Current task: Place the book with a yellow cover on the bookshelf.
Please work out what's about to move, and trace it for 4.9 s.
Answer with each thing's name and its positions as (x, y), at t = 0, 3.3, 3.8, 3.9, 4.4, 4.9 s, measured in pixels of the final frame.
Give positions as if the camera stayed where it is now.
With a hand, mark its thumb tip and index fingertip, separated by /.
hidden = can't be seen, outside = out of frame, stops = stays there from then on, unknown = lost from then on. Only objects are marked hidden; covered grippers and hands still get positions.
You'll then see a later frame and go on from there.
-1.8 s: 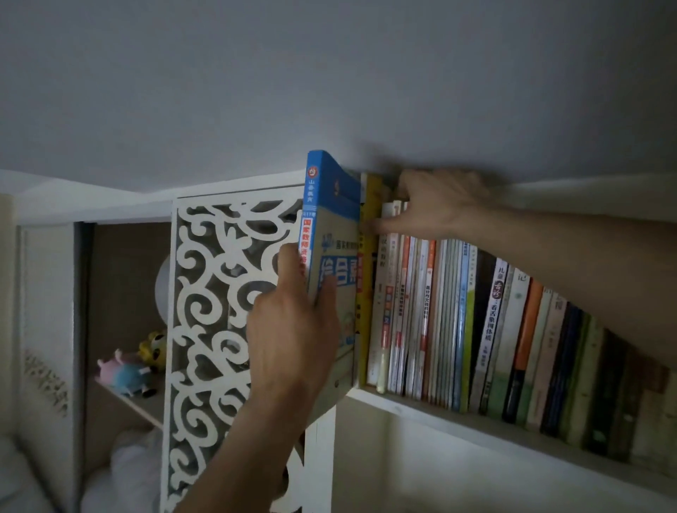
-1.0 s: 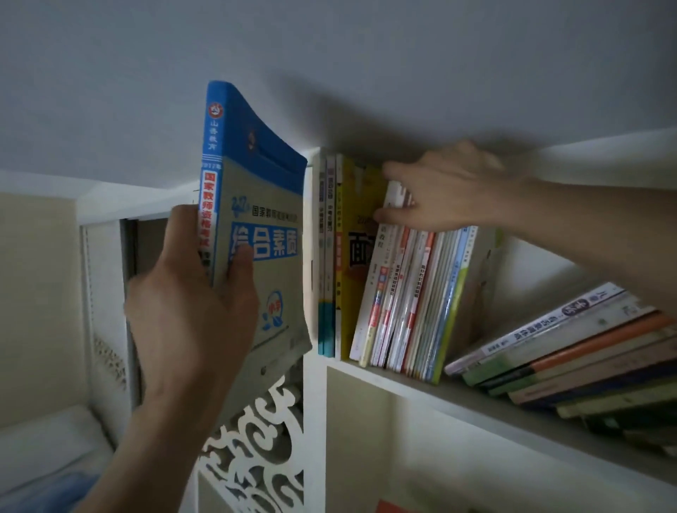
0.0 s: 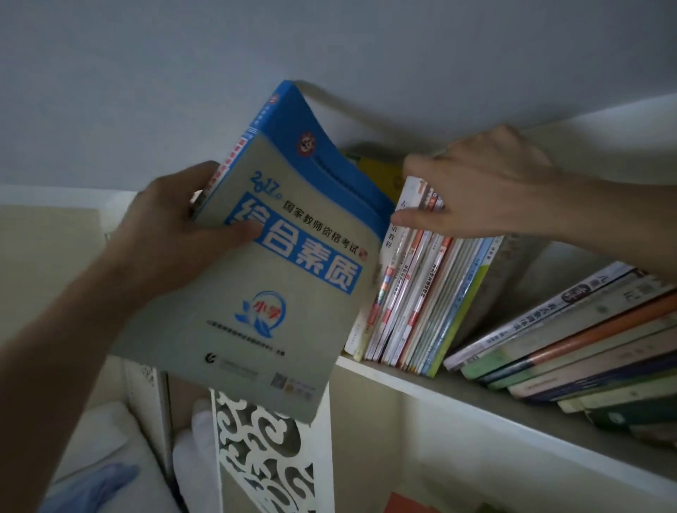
blue and white exam book: (270, 264) (385, 231) (385, 239) (385, 241) (384, 249) (405, 254)
row of assorted books: (434, 296) (481, 316) (543, 321) (558, 322) (638, 328) (632, 320)
bunch of cream and dark paperbacks: (635, 415) (635, 415) outside outside outside outside
left hand: (259, 225)/(246, 198) (368, 250)/(347, 210) unknown
right hand: (398, 215)/(423, 174) (367, 264)/(378, 261) unknown

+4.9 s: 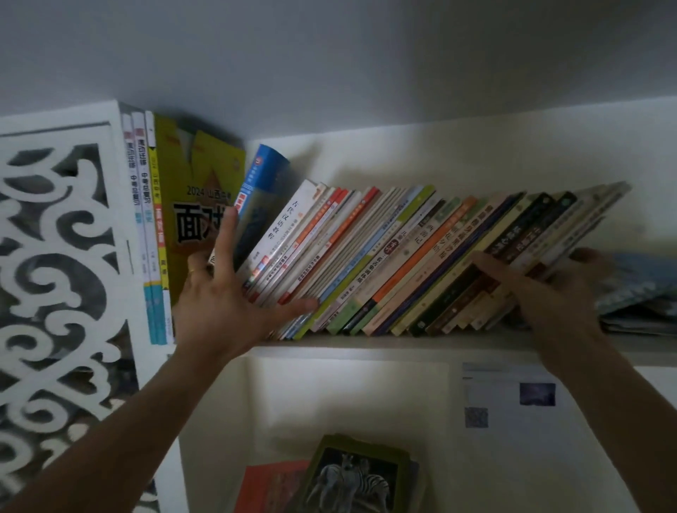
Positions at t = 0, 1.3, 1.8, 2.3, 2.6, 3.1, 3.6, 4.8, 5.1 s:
blue and white exam book: (245, 227) (164, 231) (163, 223) stops
row of assorted books: (397, 262) (300, 249) (298, 253) (298, 256) (297, 255) (308, 256) (290, 248) (300, 244) (303, 243)
bunch of cream and dark paperbacks: (518, 262) (377, 251) (369, 250) (373, 248) (375, 249) (377, 250) (358, 247) (379, 241) (379, 239)
left hand: (308, 302)/(222, 212) (222, 148)/(199, 151) (269, 154)/(256, 139) (331, 168)/(318, 154) (345, 152)/(330, 148) (336, 189)/(311, 136) (173, 233)/(128, 203) (253, 264)/(196, 260) (181, 266)/(131, 301)
right hand: (473, 256)/(510, 243) (347, 232)/(400, 163) (331, 187)/(368, 136) (382, 141)/(363, 166) (443, 156)/(414, 156) (408, 217)/(400, 218) (341, 223)/(384, 210) (370, 323)/(400, 221) (357, 323)/(395, 226)

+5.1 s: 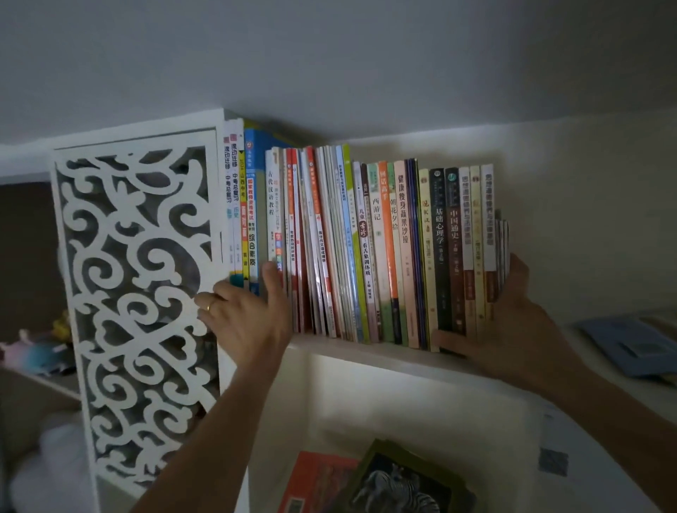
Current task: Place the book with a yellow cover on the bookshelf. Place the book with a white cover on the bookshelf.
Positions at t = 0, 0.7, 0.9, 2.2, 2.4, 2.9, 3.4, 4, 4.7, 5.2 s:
row of assorted books: (379, 249) (376, 246) (376, 246) (374, 300) stops
bunch of cream and dark paperbacks: (463, 254) (452, 253) (451, 254) (457, 312) stops
book stack with white and green zebra covers: (404, 484) (404, 484) (404, 484) outside outside outside outside outside outside outside
left hand: (266, 261)/(224, 286) (271, 269)/(243, 295) (274, 269)/(245, 291) outside/(342, 482) outside outside outside outside outside outside
right hand: (429, 341)/(484, 242) (417, 335)/(471, 245) (411, 333)/(466, 244) outside outside outside outside outside outside outside

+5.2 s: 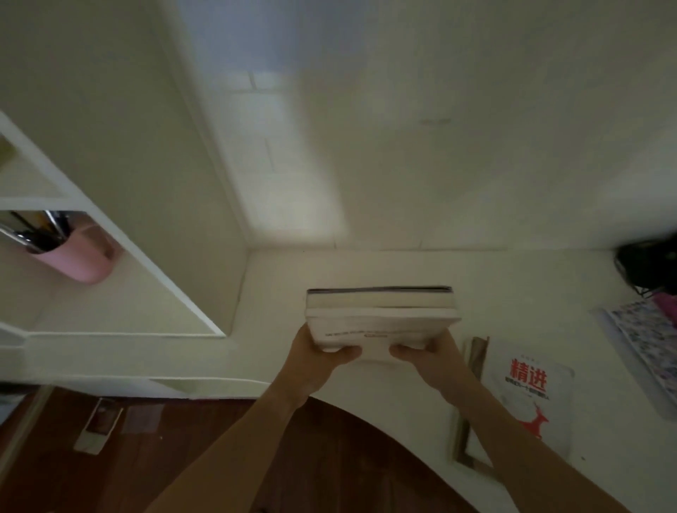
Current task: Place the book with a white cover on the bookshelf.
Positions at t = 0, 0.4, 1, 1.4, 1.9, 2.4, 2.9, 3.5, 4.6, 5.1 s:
book stack with white and green zebra covers: (381, 323) (124, 141) hidden hidden hidden hidden hidden hidden hidden hidden
left hand: (358, 351)/(352, 322) (73, 307)/(71, 178) unknown
right hand: (392, 348)/(396, 318) (188, 282)/(217, 145) unknown

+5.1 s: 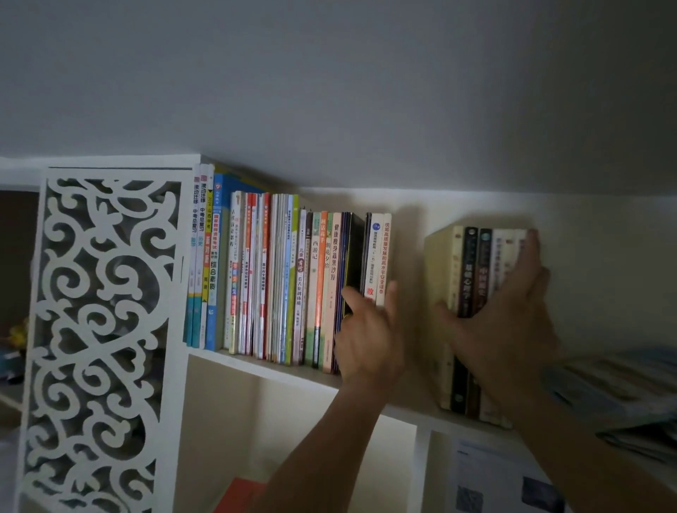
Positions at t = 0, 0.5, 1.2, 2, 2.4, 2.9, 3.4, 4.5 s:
bunch of cream and dark paperbacks: (484, 319) (418, 305) (404, 292) hidden hidden hidden hidden (424, 310)
book stack with white and green zebra covers: (373, 288) (355, 293) (356, 281) hidden hidden hidden hidden (371, 295)
white book stack with red deer cover: hidden hidden hidden outside outside outside outside (497, 318)
left hand: (388, 288)/(361, 290) (368, 282)/(355, 238) (364, 336)/(352, 343) outside outside outside outside (527, 336)/(496, 303)
right hand: (432, 304)/(526, 233) (375, 291)/(453, 233) (358, 352)/(446, 280) outside unknown

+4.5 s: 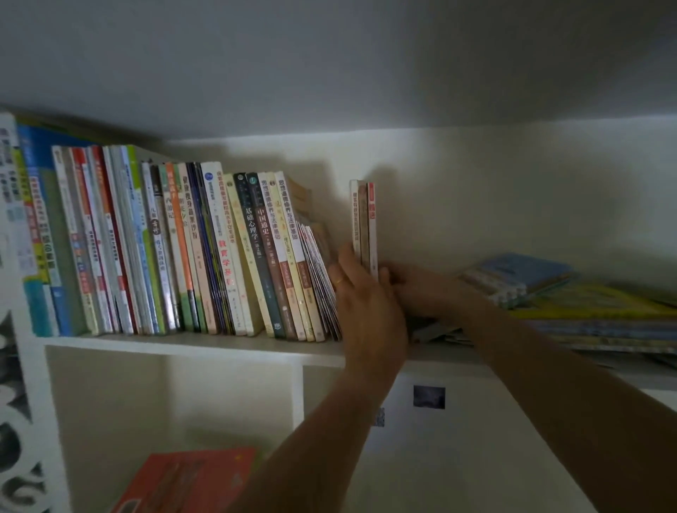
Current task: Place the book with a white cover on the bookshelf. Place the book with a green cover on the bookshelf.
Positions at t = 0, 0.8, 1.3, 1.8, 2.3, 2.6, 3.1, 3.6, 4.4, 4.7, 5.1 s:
white book stack with red deer cover: (365, 254) (344, 253) (351, 265) (351, 265) (351, 265) (351, 265) (351, 265) (351, 265) hidden hidden hidden
bunch of thin light blue books: (513, 277) (513, 277) (523, 290) (424, 241) (369, 263) (367, 265) (372, 263) (391, 266) hidden hidden hidden
red-covered book stack: (185, 482) (185, 482) (185, 482) (185, 482) (185, 482) (185, 482) (185, 482) (185, 482) (190, 491) (177, 485) (168, 485)
left hand: (382, 265)/(353, 238) (367, 275)/(320, 230) (489, 316)/(464, 287) (422, 300)/(420, 301) (363, 316)/(360, 285) (353, 310)/(347, 289) (360, 323)/(341, 312) outside/(352, 457) outside outside (131, 509)/outside
right hand: (376, 282)/(367, 268) (407, 292)/(413, 289) (570, 271)/(599, 284) (397, 258)/(414, 239) (379, 332)/(387, 284) (355, 322)/(385, 270) (369, 332)/(401, 288) (505, 477)/(512, 411) (215, 480)/(233, 502) (190, 507)/(198, 488) (168, 499)/(187, 489)

